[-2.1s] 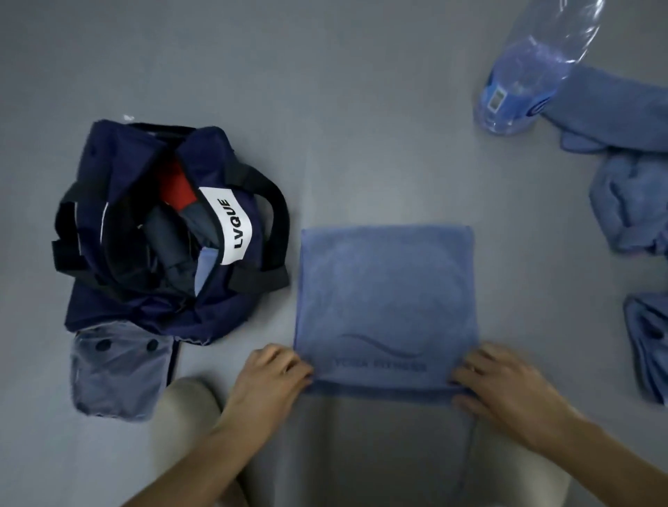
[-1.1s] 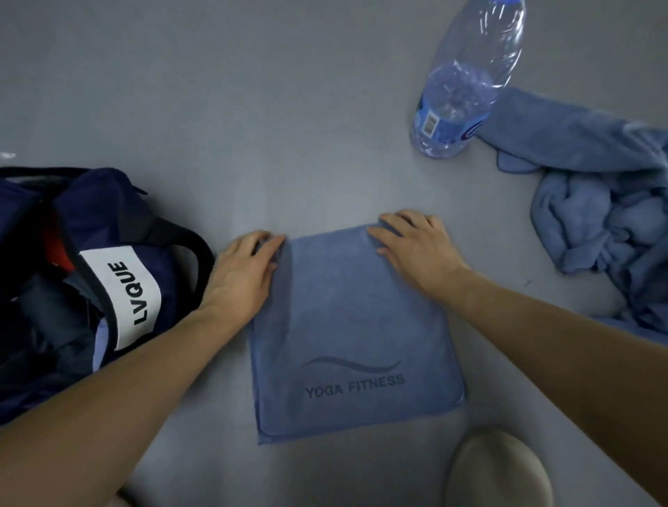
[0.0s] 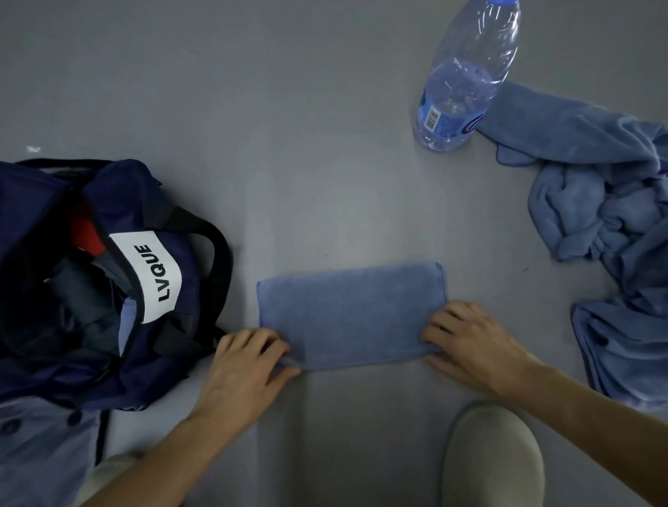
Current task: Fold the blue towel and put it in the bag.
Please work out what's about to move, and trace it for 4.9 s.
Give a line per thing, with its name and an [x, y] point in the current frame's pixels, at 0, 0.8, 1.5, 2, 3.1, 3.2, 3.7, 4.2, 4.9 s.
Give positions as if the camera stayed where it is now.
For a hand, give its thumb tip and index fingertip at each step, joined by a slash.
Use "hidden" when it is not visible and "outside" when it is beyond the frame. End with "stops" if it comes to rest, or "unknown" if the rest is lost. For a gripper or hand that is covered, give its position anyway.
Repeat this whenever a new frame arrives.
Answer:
blue yoga fitness towel: [352, 316] [355, 291] [360, 288] [352, 304] [348, 259] [349, 262] [357, 252] [355, 247] [355, 261]
left hand: [292, 366]/[282, 358] [334, 276]/[330, 244] [299, 258]/[296, 251] [306, 318]/[291, 312] [369, 294]/[373, 258] [362, 292]/[363, 264] [357, 283]/[352, 297] [365, 292]/[361, 268] [363, 273]/[350, 269]
right hand: [429, 349]/[433, 344] [382, 289]/[377, 254] [422, 257]/[421, 248] [418, 311]/[425, 310] [383, 331]/[374, 319] [372, 335]/[375, 323] [372, 281]/[387, 284] [378, 314]/[368, 272] [373, 293]/[373, 255]

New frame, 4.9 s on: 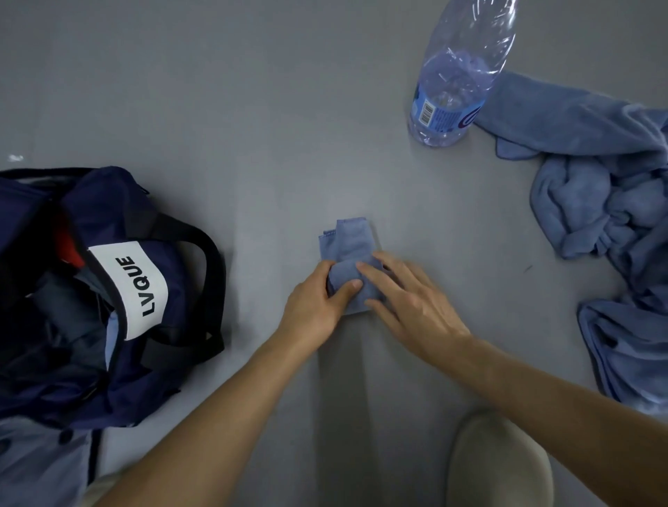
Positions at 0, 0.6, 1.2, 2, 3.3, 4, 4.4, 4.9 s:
blue yoga fitness towel: [350, 266] [351, 263] [180, 224] [66, 328] [91, 361] [82, 371] stops
blue yoga fitness towel: [627, 350] [627, 350] [627, 350] [627, 350] [627, 350] [627, 350] [627, 350] outside
left hand: [358, 278]/[345, 274] [359, 295]/[353, 255] [179, 213]/[192, 189] [72, 332]/[61, 311] [100, 361]/[62, 316] [186, 286]/[177, 211] [527, 265]/[503, 200] [602, 333]/[590, 266]
right hand: [369, 299]/[368, 259] [364, 298]/[365, 259] [196, 213]/[194, 205] [152, 302]/[97, 250] [125, 337]/[79, 286] [228, 274]/[221, 201] [552, 252]/[569, 195] [628, 352]/[634, 331]

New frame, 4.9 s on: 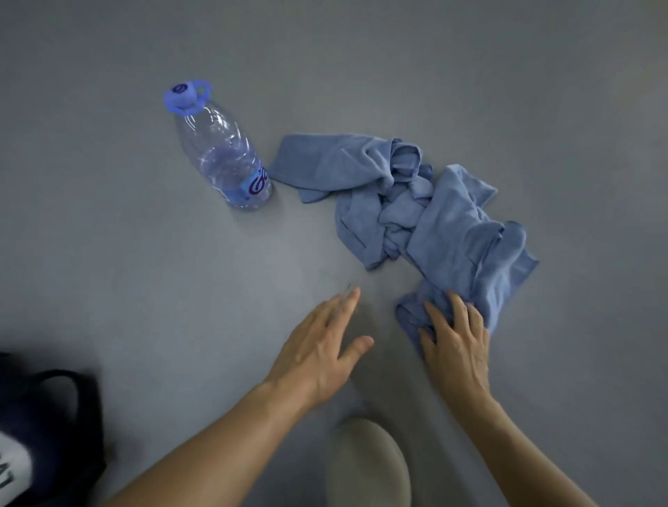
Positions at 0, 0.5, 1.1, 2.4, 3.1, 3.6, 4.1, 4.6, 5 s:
blue yoga fitness towel: [470, 293] [305, 285] [29, 338] [81, 347] [8, 233] [87, 204] [225, 305] [242, 340] [247, 341]
left hand: [368, 334]/[353, 282] [84, 425]/[87, 338] unknown
right hand: [427, 329]/[432, 309] [290, 242]/[266, 247] unknown

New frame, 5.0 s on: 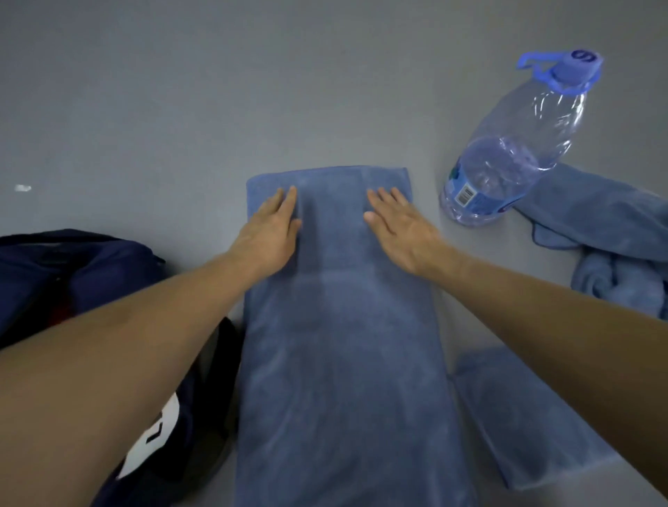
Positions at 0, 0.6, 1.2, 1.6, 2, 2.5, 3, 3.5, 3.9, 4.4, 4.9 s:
blue yoga fitness towel: [344, 345] [346, 321] [342, 317] [346, 428] [347, 477] [352, 469] [362, 390] [363, 388] [364, 368] [361, 418] [358, 401]
left hand: [296, 219]/[287, 187] [259, 189]/[265, 172] [248, 176]/[249, 174] [194, 288]/[207, 286] outside outside/[297, 477] [322, 347]/[308, 299] [279, 297]/[287, 279] [268, 283]/[269, 285] [302, 477]/[280, 456] [331, 399]/[326, 350]
right hand: [370, 216]/[374, 192] [365, 194]/[360, 156] [372, 176]/[369, 173] [454, 294]/[445, 288] outside [378, 506]/[376, 443] [383, 356]/[382, 311] [438, 289]/[426, 270] [460, 273]/[454, 268] [441, 475]/[448, 457] [387, 416]/[382, 360]

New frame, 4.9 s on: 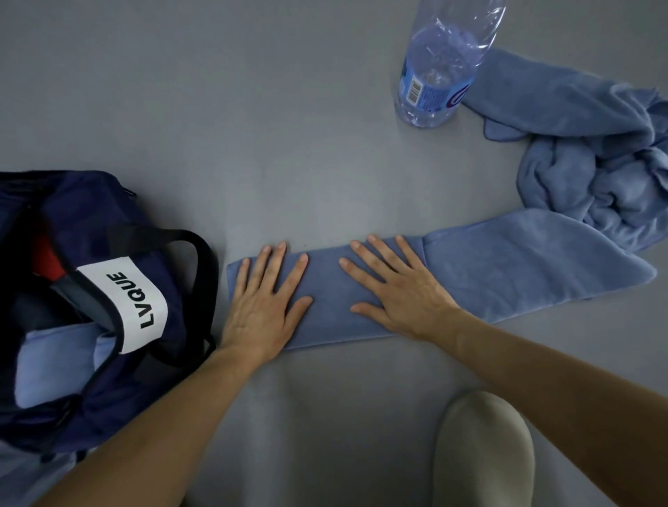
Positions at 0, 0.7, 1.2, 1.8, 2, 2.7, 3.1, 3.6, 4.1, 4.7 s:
blue yoga fitness towel: [331, 295] [339, 286] [336, 316] [329, 282] [333, 262] [321, 238] [319, 232] [319, 231] [323, 239] [320, 238]
left hand: [306, 295]/[299, 258] [264, 269]/[261, 260] [276, 343]/[265, 329] [331, 264]/[322, 231] [330, 220]/[324, 178] [322, 248]/[341, 248] [326, 261]/[314, 236] [316, 264]/[321, 245] [331, 281]/[320, 244] [319, 251]/[302, 221]
right hand: [356, 303]/[350, 258] [405, 246]/[405, 239] [403, 325]/[416, 317] [391, 330]/[365, 291] [391, 351]/[362, 316] [343, 291]/[357, 294] [344, 272]/[346, 239] [351, 282]/[334, 249] [342, 278]/[340, 250] [342, 279]/[333, 228]

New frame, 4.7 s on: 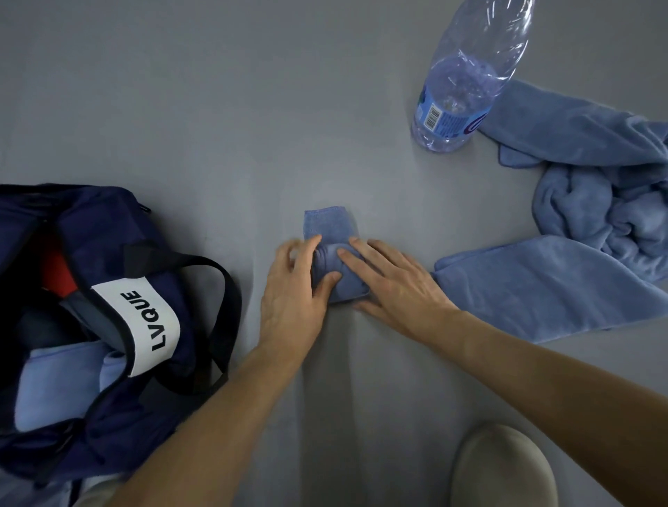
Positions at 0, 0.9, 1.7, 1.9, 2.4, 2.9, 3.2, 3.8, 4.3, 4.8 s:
blue yoga fitness towel: [336, 259] [336, 274] outside outside outside [57, 285] [60, 279] [48, 280] [50, 277] [44, 273]
left hand: [335, 274]/[318, 243] [321, 282]/[307, 268] outside outside outside [36, 276]/[31, 286] [26, 271]/[20, 278] [74, 304]/[26, 265] [76, 306]/[47, 275] [34, 287]/[8, 268]
right hand: [356, 301]/[349, 250] [332, 293]/[345, 280] outside [53, 323]/[49, 255] [161, 329]/[101, 286] [161, 311]/[94, 284] [148, 308]/[98, 262] [122, 334]/[106, 256] [272, 300]/[266, 229] [369, 335]/[370, 270]

